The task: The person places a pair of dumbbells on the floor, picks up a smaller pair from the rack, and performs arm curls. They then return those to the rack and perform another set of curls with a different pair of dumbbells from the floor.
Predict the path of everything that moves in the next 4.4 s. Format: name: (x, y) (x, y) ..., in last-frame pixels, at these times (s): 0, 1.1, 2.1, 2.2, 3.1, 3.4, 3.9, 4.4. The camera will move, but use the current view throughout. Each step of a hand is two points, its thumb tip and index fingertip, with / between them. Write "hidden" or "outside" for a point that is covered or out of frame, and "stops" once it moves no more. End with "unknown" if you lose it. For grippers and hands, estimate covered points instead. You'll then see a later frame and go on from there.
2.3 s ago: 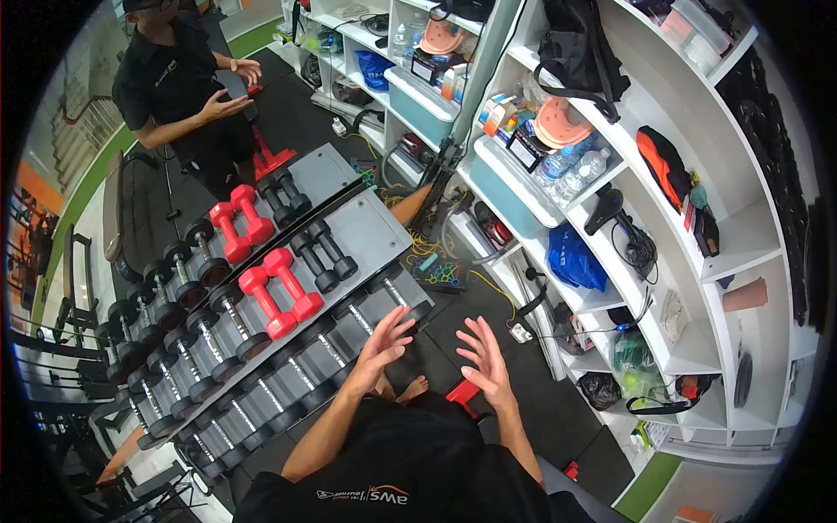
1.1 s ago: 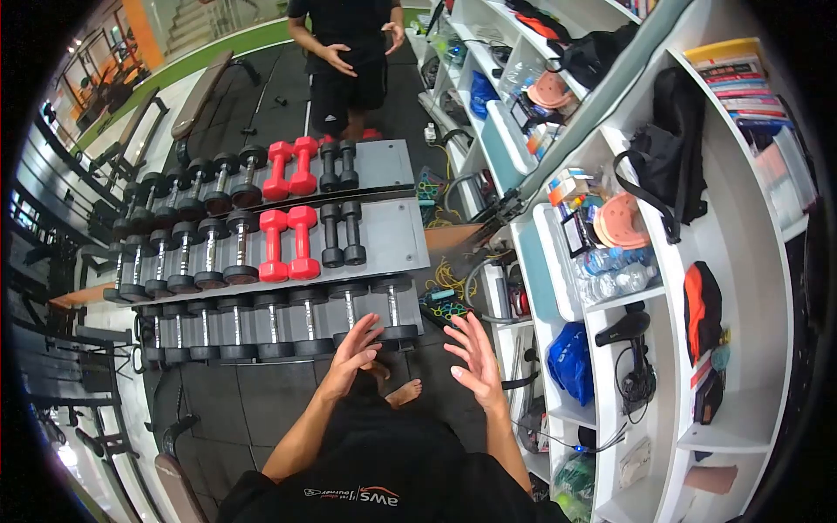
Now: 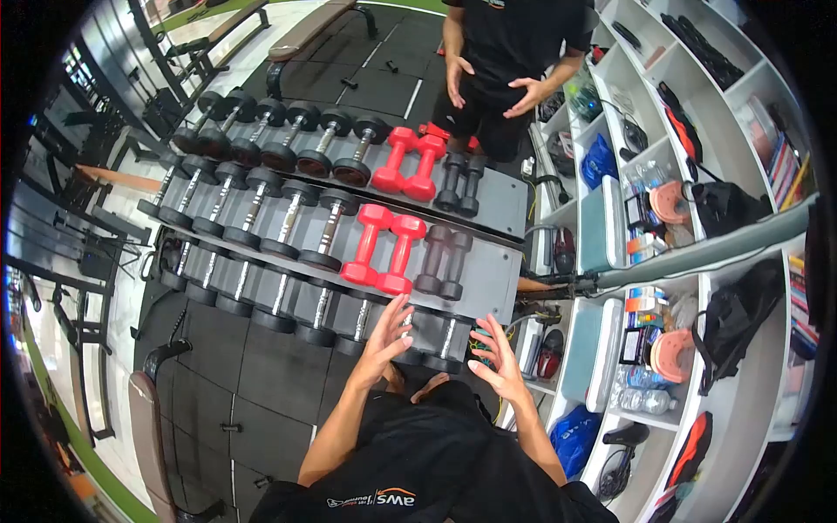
small black dumbbell: (456, 265) (456, 265) (456, 265) (456, 265) (453, 267) (461, 270) (483, 275) (484, 281)
left hand: (411, 341)/(402, 296) (453, 296)/(434, 264) (447, 267)/(426, 242) (443, 267)/(425, 242) stops
right hand: (471, 366)/(492, 316) (509, 324)/(529, 275) (460, 278)/(474, 241) (454, 276)/(467, 241) (441, 260)/(466, 258) (453, 263)/(460, 259) (463, 266)/(475, 270) (465, 269)/(479, 273)

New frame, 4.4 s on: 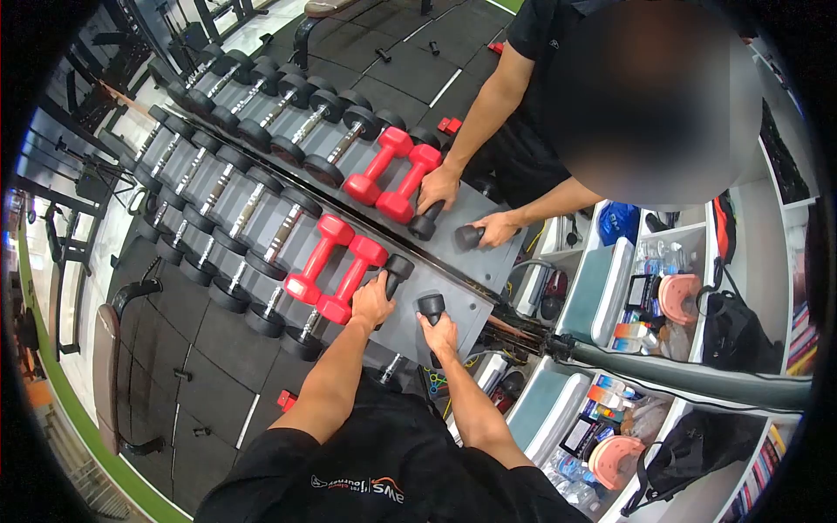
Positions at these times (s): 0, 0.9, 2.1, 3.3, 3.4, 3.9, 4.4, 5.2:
small black dumbbell: (383, 289) (384, 289) (391, 293) (365, 429) (361, 444) (349, 497) outside outside
small black dumbbell: (437, 331) (440, 328) (439, 328) (450, 354) (455, 366) (463, 444) outside outside
left hand: (392, 302)/(383, 274) (391, 300)/(383, 274) (404, 305)/(393, 283) (391, 429)/(378, 428) (388, 446)/(374, 447) (378, 511)/(362, 509) outside outside
right hand: (419, 314)/(436, 319) (426, 314)/(438, 320) (424, 315)/(438, 320) (431, 352)/(437, 352) (434, 367)/(439, 365) (435, 453)/(444, 443) outside/(389, 515) outside

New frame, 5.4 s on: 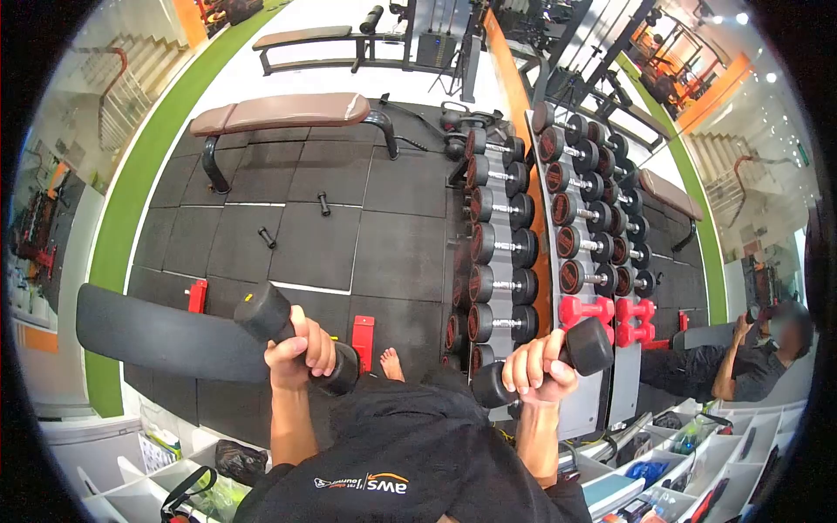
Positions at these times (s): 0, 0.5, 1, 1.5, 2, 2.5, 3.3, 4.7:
small black dumbbell: (299, 340) (276, 319) (310, 221) (346, 180) (336, 151) (289, 122) (255, 121) (180, 119)
small black dumbbell: (543, 365) (492, 294) (497, 169) (507, 127) (483, 95) (418, 58) (366, 47) (287, 56)
left hand: (300, 342)/(298, 340) (286, 318)/(279, 316) (321, 223)/(312, 225) (363, 176)/(352, 183) (345, 147)/(341, 156) (299, 117)/(294, 126) (261, 116)/(256, 124) (182, 115)/(180, 122)
right hand: (557, 365)/(554, 366) (504, 289)/(505, 295) (505, 162)/(505, 168) (514, 121)/(512, 128) (488, 90)/(487, 97) (422, 52)/(420, 61) (366, 41)/(370, 49) (287, 50)/(291, 54)

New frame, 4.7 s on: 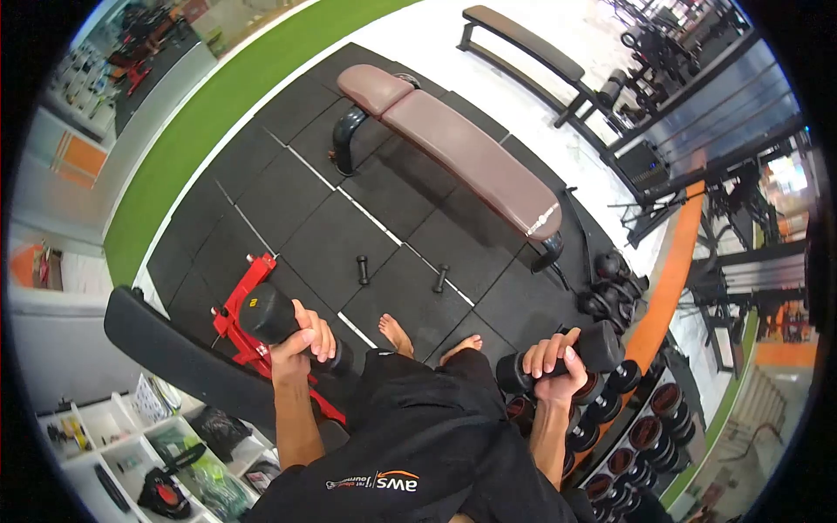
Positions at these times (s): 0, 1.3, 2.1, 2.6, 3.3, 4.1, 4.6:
small black dumbbell: (302, 333) (410, 277) (415, 290) (411, 285) (403, 282) stops
small black dumbbell: (558, 361) (523, 322) (456, 313) (456, 311) (460, 310) (457, 291) (457, 291)
left hand: (309, 332)/(302, 331) (421, 280)/(415, 282) (423, 285)/(419, 285) (418, 282)/(413, 282) (410, 280)/(397, 280) (423, 282)/(415, 274) (447, 275)/(442, 270)
right hand: (569, 349)/(565, 352) (519, 321)/(517, 330) (453, 312)/(456, 313) (454, 310)/(458, 311) (459, 307)/(465, 308) (481, 316)/(488, 319) (515, 325)/(523, 316)

